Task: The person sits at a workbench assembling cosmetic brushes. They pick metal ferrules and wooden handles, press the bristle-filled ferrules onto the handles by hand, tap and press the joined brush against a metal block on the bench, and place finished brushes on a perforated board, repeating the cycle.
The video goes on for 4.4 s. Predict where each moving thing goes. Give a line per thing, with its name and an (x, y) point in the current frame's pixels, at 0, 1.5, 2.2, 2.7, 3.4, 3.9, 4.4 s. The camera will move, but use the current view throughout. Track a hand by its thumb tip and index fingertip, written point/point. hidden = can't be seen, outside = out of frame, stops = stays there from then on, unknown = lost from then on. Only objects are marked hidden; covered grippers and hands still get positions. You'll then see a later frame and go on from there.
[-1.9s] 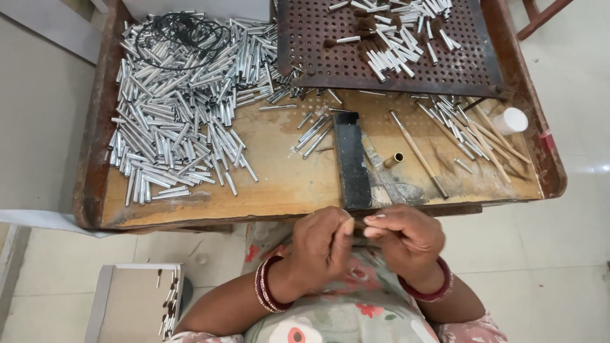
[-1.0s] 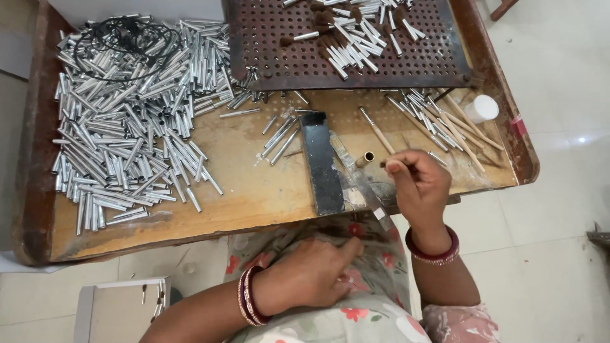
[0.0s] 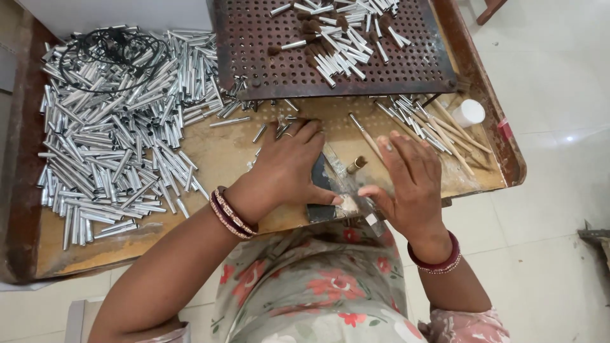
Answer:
small brass cup mould: (356, 166) (376, 171) (369, 172) stops
small tuft of brown bristles: (361, 160) (374, 168) (378, 184) (381, 197) (361, 218) (378, 210) (382, 212)
black rectangular metal block: (319, 181) (303, 172) stops
left hand: (333, 204)/(324, 129) (266, 150)/(251, 140) (302, 210)/(287, 201) (346, 210)/(339, 184) (359, 219)/(358, 225) (236, 135)/(239, 130) (237, 130)/(220, 120)
right hand: (355, 190)/(377, 142) (359, 175)/(374, 169) (368, 167)/(376, 157) (401, 194)/(395, 190) (361, 230)/(368, 212) (391, 207)/(391, 204) (391, 204)/(394, 204)

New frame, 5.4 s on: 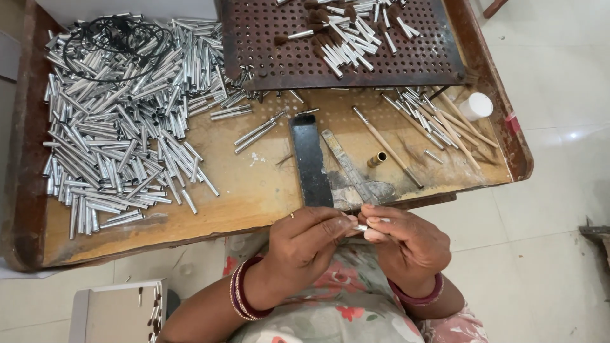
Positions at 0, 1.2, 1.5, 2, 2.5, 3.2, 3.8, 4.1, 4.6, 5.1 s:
silver metal ferrule: (357, 228) (348, 231) (310, 196) (294, 187) (316, 203) (356, 244) (355, 241) (372, 246) (401, 251) (396, 204)
wooden stick with metal tip: (388, 147) (388, 147) (392, 141) (354, 221) (394, 154) (398, 141) stops
steel ruler: (352, 173) (352, 173) (352, 173) (352, 173) (352, 173) (352, 173) (352, 173) (352, 173) (360, 186) (338, 159)
left hand: (339, 229)/(347, 218) (349, 237)/(345, 222) (313, 198)/(311, 192) (292, 191)/(294, 181) (317, 208)/(318, 201) (338, 231)/(342, 230) (354, 245)/(356, 237) (365, 250)/(371, 246) (362, 257)/(353, 241) (353, 278)/(347, 267)
right hand: (369, 227)/(377, 220) (362, 242)/(365, 230) (402, 147)/(411, 148) (378, 222)/(383, 218) (409, 168)/(412, 160) (358, 249)/(363, 237) (350, 245)/(358, 241) (363, 257)/(375, 245) (403, 252)/(399, 243) (406, 214)/(412, 206)

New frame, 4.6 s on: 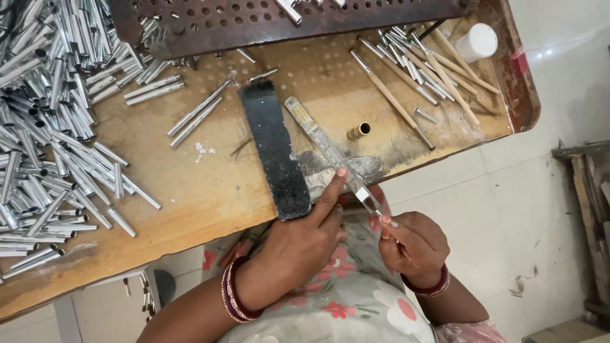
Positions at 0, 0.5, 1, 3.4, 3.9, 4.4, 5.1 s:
silver metal ferrule: (389, 222) (382, 167) hidden hidden hidden hidden hidden
large bundle of brown bristles: hidden hidden outside outside hidden hidden (234, 315)
steel ruler: (335, 158) (327, 126) stops
left hand: (344, 235)/(333, 217) (334, 270)/(327, 258) (169, 177)/(162, 174) unknown
right hand: (391, 221)/(387, 214) (395, 180)/(401, 169) outside outside unknown

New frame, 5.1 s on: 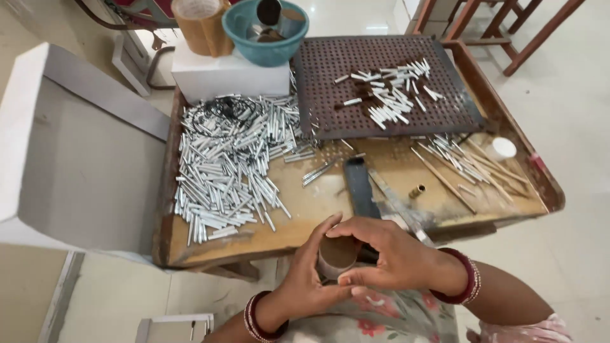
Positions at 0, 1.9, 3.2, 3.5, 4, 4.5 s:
large bundle of brown bristles: (338, 254) (334, 276) (320, 213) (327, 213) (359, 230) (367, 220)
black rectangular metal block: (361, 193) (361, 193) (379, 211) (371, 206) (378, 205) (367, 185)
left hand: (357, 284)/(333, 211) (323, 307)/(301, 256) (332, 224)/(320, 172) (337, 226)/(328, 172) (360, 241)/(365, 182) (358, 239)/(366, 171)
right hand: (344, 283)/(333, 232) (368, 286)/(365, 282) (378, 239)/(385, 218) (369, 236)/(378, 214) (376, 239)/(389, 215) (369, 243)/(366, 192)

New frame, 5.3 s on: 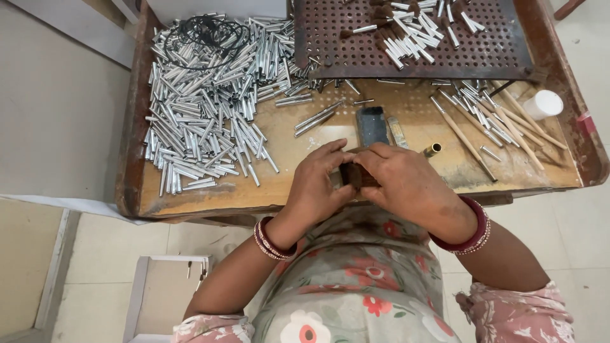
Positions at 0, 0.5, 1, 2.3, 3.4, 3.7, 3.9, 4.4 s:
large bundle of brown bristles: (354, 175) (353, 168) (347, 157) (343, 138) (350, 150) stops
black rectangular metal block: (373, 131) (373, 131) (373, 131) (373, 131) (377, 161) stops
left hand: (352, 188)/(354, 156) (361, 201)/(338, 134) (328, 141)/(325, 110) (312, 159)/(328, 120) (301, 190)/(320, 143) (323, 191)/(302, 159) (334, 204)/(332, 175) (347, 205)/(345, 194)
right hand: (365, 189)/(356, 158) (370, 128)/(365, 96) (370, 144)/(363, 112) (344, 198)/(348, 155) (376, 208)/(382, 193) (358, 208)/(361, 203) (354, 194)/(360, 197) (360, 192)/(365, 194)

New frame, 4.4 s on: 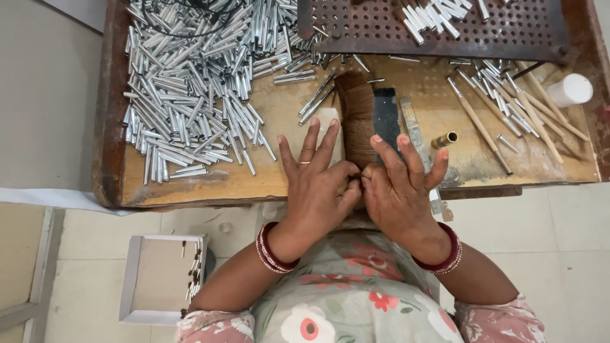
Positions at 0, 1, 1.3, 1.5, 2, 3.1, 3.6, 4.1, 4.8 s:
small brass cup mould: (444, 140) (444, 140) (444, 140) (444, 140) hidden (451, 145) (461, 146) (462, 142) (469, 152)
small tuft of brown bristles: (360, 176) (371, 190) (414, 212) (416, 211) (461, 143) (448, 141) (458, 143) (459, 138) (467, 148)
left hand: (353, 187)/(352, 175) (371, 199)/(370, 209) (411, 212)/(403, 220) (410, 206)/(402, 215) (449, 159)/(485, 83) (339, 77)/(350, 60) (343, 127)/(341, 135) (315, 132)/(313, 127) (309, 134)/(316, 134)
right hand: (368, 173)/(373, 175) (444, 210)/(443, 200) (411, 233)/(424, 201) (423, 210)/(431, 206) (471, 136)/(470, 136) (434, 147)/(451, 139) (435, 145)/(454, 141) (440, 146)/(456, 134) (448, 155)/(468, 154)

